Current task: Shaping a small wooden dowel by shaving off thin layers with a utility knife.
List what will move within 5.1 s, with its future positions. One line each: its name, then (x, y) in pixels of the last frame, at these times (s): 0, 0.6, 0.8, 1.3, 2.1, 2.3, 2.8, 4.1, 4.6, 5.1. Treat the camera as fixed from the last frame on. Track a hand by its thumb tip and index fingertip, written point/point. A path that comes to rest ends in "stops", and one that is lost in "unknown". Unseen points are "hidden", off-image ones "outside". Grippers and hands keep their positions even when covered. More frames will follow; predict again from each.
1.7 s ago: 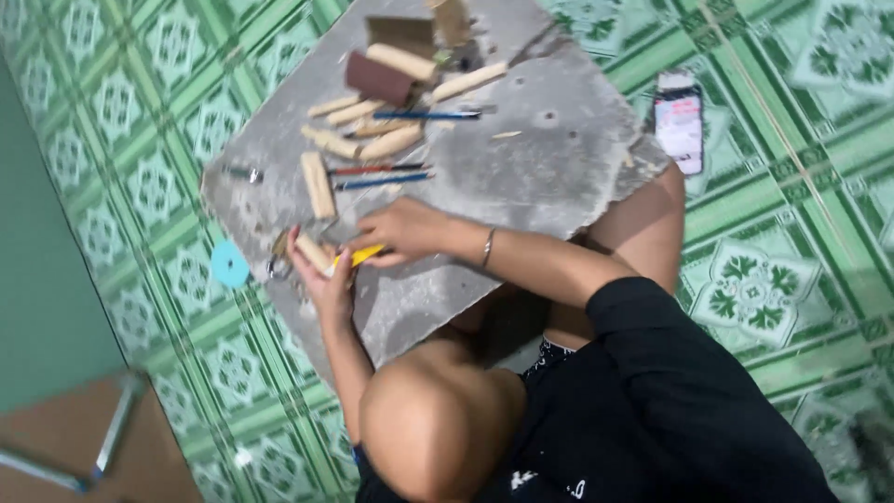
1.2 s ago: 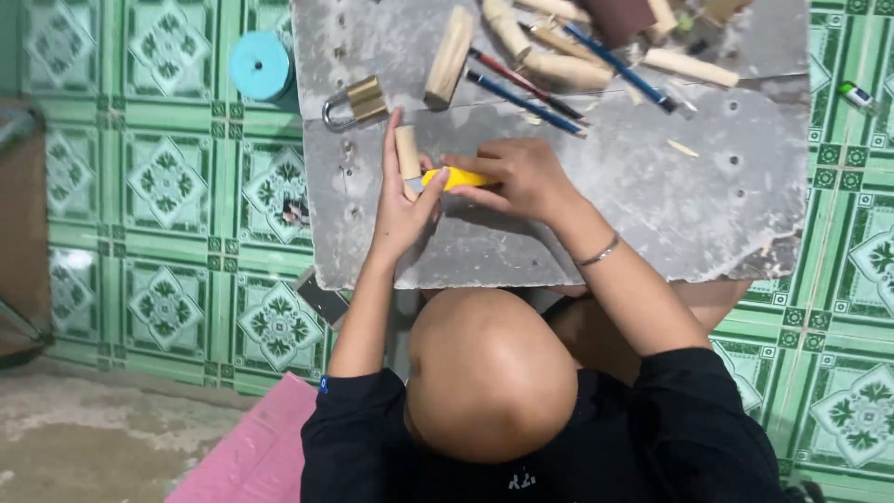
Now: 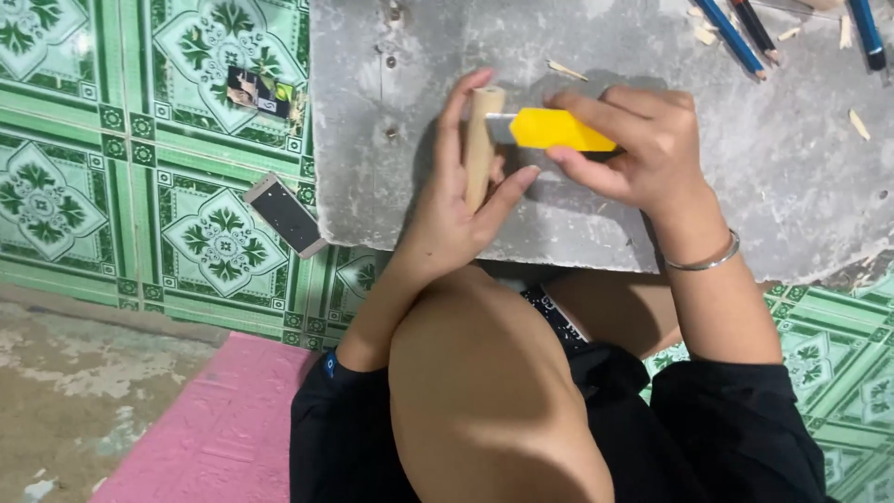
short wooden dowel: (481, 147) (484, 127) (480, 130) (476, 136) (474, 135) (483, 139) (481, 142) stops
yellow utility knife: (562, 130) (556, 145) (552, 144) (547, 142) (554, 139) (560, 140) (558, 140) (563, 115) (553, 141) (563, 138)
left hand: (530, 177)/(479, 75) (532, 161)/(478, 62) (530, 160)/(471, 68) (525, 161)/(460, 69) (527, 156)/(455, 65) (533, 164)/(468, 75) (528, 164)/(477, 86) (516, 151)/(479, 85) (533, 162)/(488, 93) (532, 165)/(474, 87)
right hand: (547, 142)/(551, 96) (543, 154)/(551, 114) (543, 150)/(550, 112) (535, 151)/(539, 115) (542, 149)/(545, 110) (547, 149)/(547, 112) (543, 153)/(544, 112) (540, 133)/(553, 79) (541, 151)/(541, 113) (546, 152)/(547, 111)

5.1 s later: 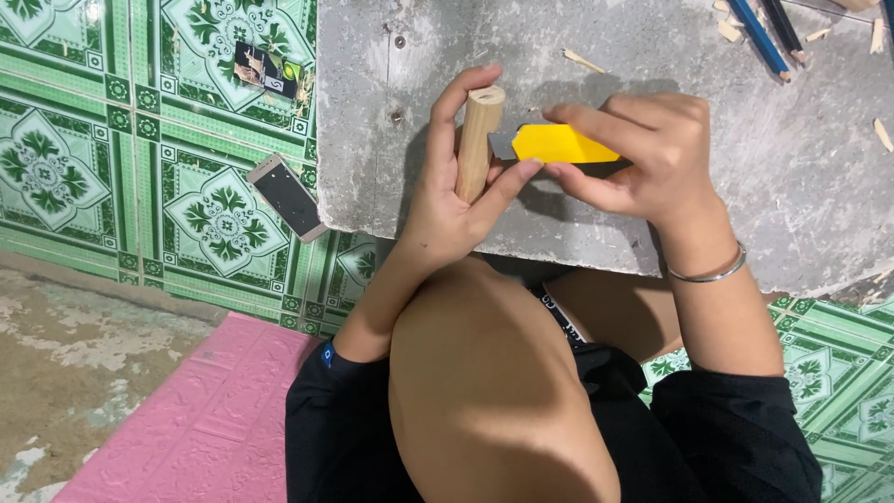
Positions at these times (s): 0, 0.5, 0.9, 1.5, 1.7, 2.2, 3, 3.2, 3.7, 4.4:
yellow utility knife: (563, 144) (564, 142) (552, 163) (552, 160) (552, 160) (550, 160) (557, 163) (554, 162) (549, 159) (552, 151)
left hand: (530, 169)/(483, 74) (445, 122)/(491, 74) (531, 180)/(472, 58) (528, 179)/(475, 65) (527, 180)/(478, 67) (524, 177)/(477, 68) (532, 181)/(473, 66) (529, 181)/(486, 71) (522, 173)/(481, 72) (521, 169)/(469, 71)
right hand: (543, 156)/(552, 112) (545, 152)/(560, 107) (540, 170)/(548, 130) (538, 163)/(550, 126) (538, 161)/(551, 125) (535, 160)/(549, 125) (541, 166)/(551, 130) (540, 165)/(553, 128) (533, 162)/(548, 129) (533, 160)/(547, 117)

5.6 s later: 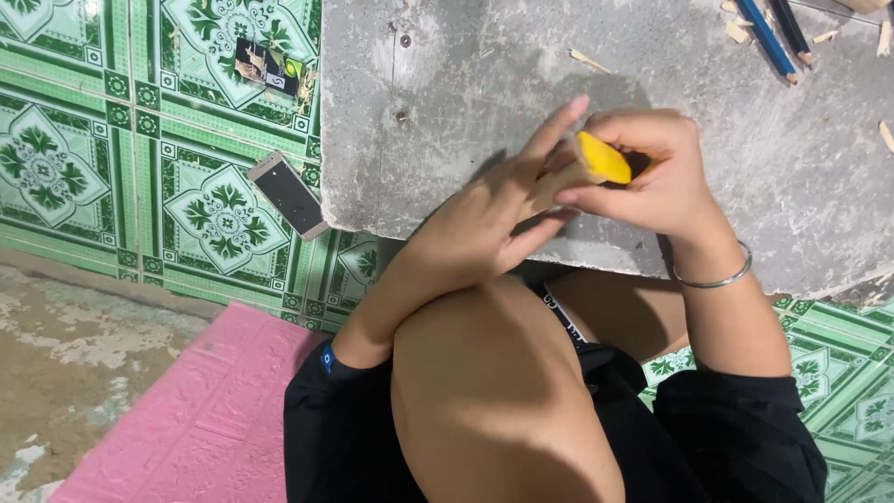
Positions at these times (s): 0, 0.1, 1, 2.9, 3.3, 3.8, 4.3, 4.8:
short wooden dowel: (550, 189) (546, 192) (577, 141) (613, 132) (558, 136) (562, 136) (523, 159) (527, 14)
yellow utility knife: (602, 158) (615, 138) (678, 62) (696, 42) (625, 28) (617, 38) (600, 70) outside
left hand: (559, 228)/(559, 117) (553, 251)/(537, 144) (719, 284)/(718, 262) (508, 366)/(569, 339) (457, 296)/(445, 306) (403, 295)/(369, 227) (542, 256)/(551, 92) (535, 78)/outside
right hand: (563, 199)/(571, 152) (573, 185)/(577, 152) (613, 128)/(613, 99) (659, 105)/(644, 84) (591, 116)/(576, 89) (588, 109)/(569, 89) (546, 147)/(532, 112) outside

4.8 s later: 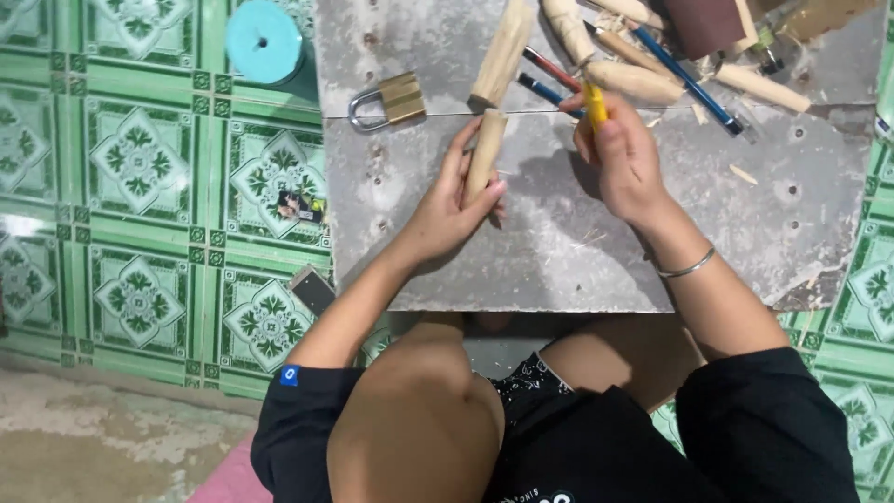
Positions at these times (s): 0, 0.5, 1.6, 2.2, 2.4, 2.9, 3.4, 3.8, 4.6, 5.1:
short wooden dowel: (485, 158) (471, 148) (458, 143) stops
yellow utility knife: (596, 109) (518, 173) (514, 159) (520, 158) (509, 171) (512, 172) (517, 161) (532, 132) (517, 166) (515, 170)
left hand: (499, 191)/(482, 116) (510, 195)/(463, 89) (496, 170)/(453, 89) (498, 179)/(439, 87) (495, 179)/(448, 87) (490, 181)/(453, 92) (494, 176)/(453, 89) (476, 163)/(449, 99) (486, 177)/(451, 92) (488, 179)/(452, 92)
right hand: (606, 122)/(565, 101) (518, 179)/(517, 148) (514, 166)/(516, 134) (514, 168)/(514, 135) (508, 177)/(506, 150) (508, 174)/(508, 154) (515, 177)/(508, 146) (525, 153)/(524, 121) (512, 175)/(517, 150) (509, 175)/(518, 151)

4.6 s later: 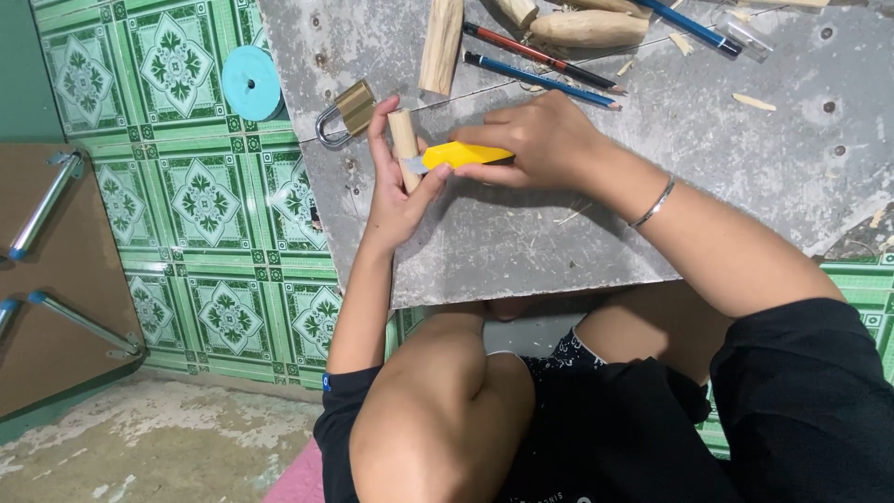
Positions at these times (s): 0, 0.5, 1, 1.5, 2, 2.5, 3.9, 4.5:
left hand: (447, 170)/(389, 98) (449, 171)/(391, 98) (449, 169)/(386, 95) (442, 160)/(386, 99) (434, 156)/(396, 111) (444, 157)/(408, 99) (449, 172)/(384, 93) (446, 162)/(392, 97)

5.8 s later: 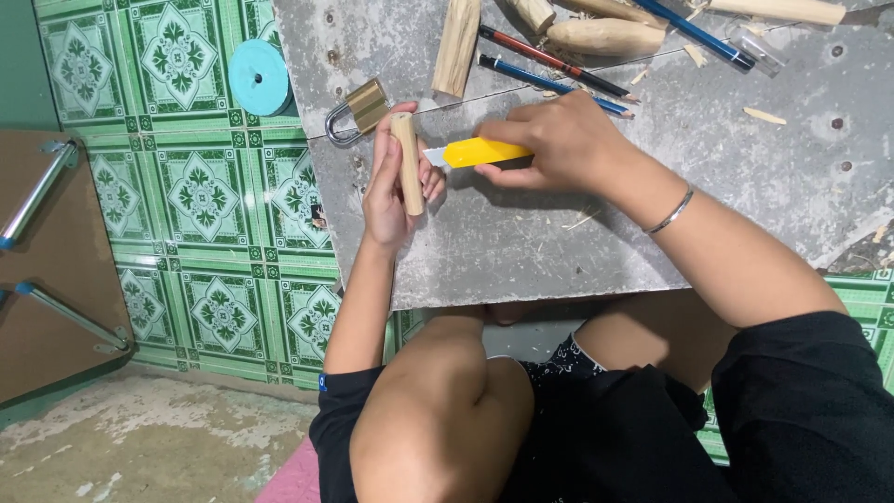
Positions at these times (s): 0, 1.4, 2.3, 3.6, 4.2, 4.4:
short wooden dowel: (408, 165) (457, 158) (424, 151) stops
yellow utility knife: (483, 151) (498, 122) (474, 159) stops
left hand: (393, 138)/(410, 103) (456, 182)/(466, 145) (460, 166)/(423, 91) (459, 170)/(416, 98) (462, 164)/(425, 98) (465, 163)/(427, 97)
right hand: (487, 163)/(481, 135) (485, 157)/(466, 121) (475, 171)/(467, 143) stops

